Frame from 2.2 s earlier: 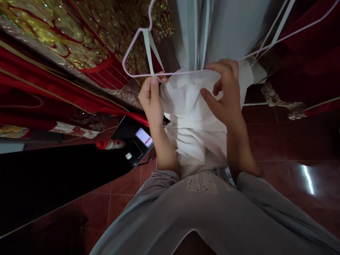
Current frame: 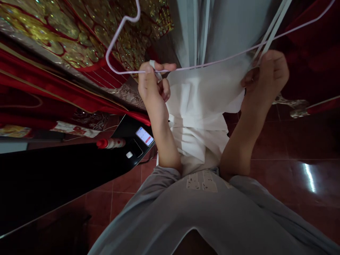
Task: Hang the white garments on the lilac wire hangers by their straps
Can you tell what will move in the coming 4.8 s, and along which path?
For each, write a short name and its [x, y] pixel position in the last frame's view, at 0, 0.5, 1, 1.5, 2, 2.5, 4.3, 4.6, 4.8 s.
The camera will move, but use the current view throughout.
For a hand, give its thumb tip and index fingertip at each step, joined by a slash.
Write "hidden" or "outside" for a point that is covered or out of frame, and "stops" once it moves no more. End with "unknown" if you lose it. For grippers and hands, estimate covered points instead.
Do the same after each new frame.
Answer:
left hand: [145, 66]/[159, 76] [143, 65]/[157, 75] [149, 64]/[160, 75] [149, 68]/[161, 75] [115, 87]/[116, 78] [127, 47]/[118, 33] [125, 69]/[132, 73] [124, 62]/[134, 72] [127, 67]/[133, 73]
right hand: [263, 56]/[253, 51] outside outside/[337, 17] [243, 45]/[229, 58] [246, 48]/[233, 59] [241, 50]/[231, 63] unknown

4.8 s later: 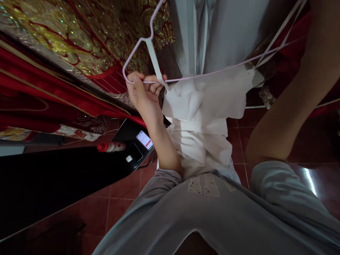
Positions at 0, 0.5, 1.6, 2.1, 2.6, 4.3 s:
lilac wire hanger: [206, 74] [201, 74] [200, 74] [198, 73] [201, 74] [204, 74]
white ruffled garment with straps: [199, 120] [197, 121] [192, 119] [193, 119] [198, 118] [199, 119]
left hand: [134, 74]/[140, 79] [134, 78]/[140, 81] [79, 62]/[97, 20] [158, 74]/[173, 71] [152, 75]/[170, 80] [158, 73]/[172, 80]

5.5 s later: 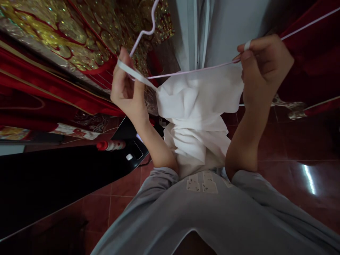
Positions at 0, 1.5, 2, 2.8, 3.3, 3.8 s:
left hand: [139, 69]/[127, 57] [142, 69]/[147, 71] [145, 71]/[148, 72] [148, 67]/[155, 72] [147, 70]/[159, 78] [83, 69]/[109, 44]
right hand: [244, 54]/[240, 56] [330, 19]/[331, 8] unknown

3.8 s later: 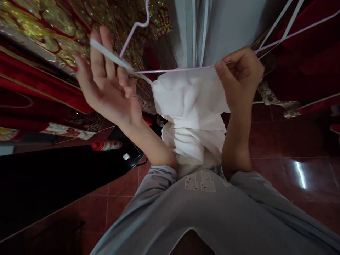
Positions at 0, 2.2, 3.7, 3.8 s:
lilac wire hanger: [201, 67] [207, 65] stops
white ruffled garment with straps: [192, 116] [200, 115] stops
left hand: [75, 63]/[103, 37] [154, 63]/[166, 73] unknown
right hand: [218, 62]/[222, 69] [284, 39]/[274, 36] [246, 50]/[237, 48] [246, 49]/[239, 48]

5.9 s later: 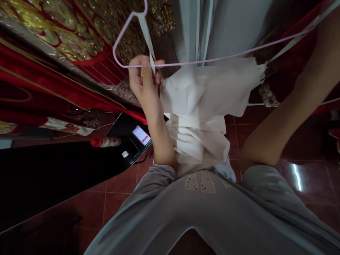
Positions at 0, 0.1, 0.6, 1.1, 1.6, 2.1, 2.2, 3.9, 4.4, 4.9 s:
lilac wire hanger: [207, 61] [206, 62] [208, 60] [204, 66] [203, 67] [205, 66] [204, 67] [208, 65] [208, 65] [206, 63]
left hand: [138, 54]/[145, 64] [138, 57]/[145, 64] [143, 60]/[150, 66] [152, 64]/[156, 73] [175, 73]/[179, 79] [72, 48]/[102, 15] [100, 68]/[117, 52] [157, 61]/[171, 65] [158, 60]/[171, 64] [150, 73]/[156, 65]

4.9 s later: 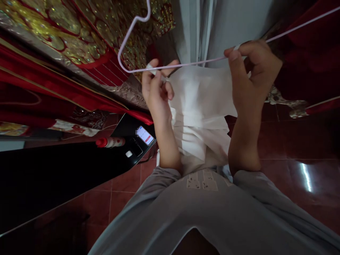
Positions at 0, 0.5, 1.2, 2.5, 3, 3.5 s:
left hand: [151, 74]/[157, 65] [120, 79]/[113, 67] [145, 38]/[136, 23] [147, 66]/[128, 50] [148, 65]/[129, 45] [152, 68]/[136, 48]
right hand: [236, 53]/[224, 64] [232, 62]/[228, 65] [232, 65]/[227, 68] [337, 8]/outside unknown

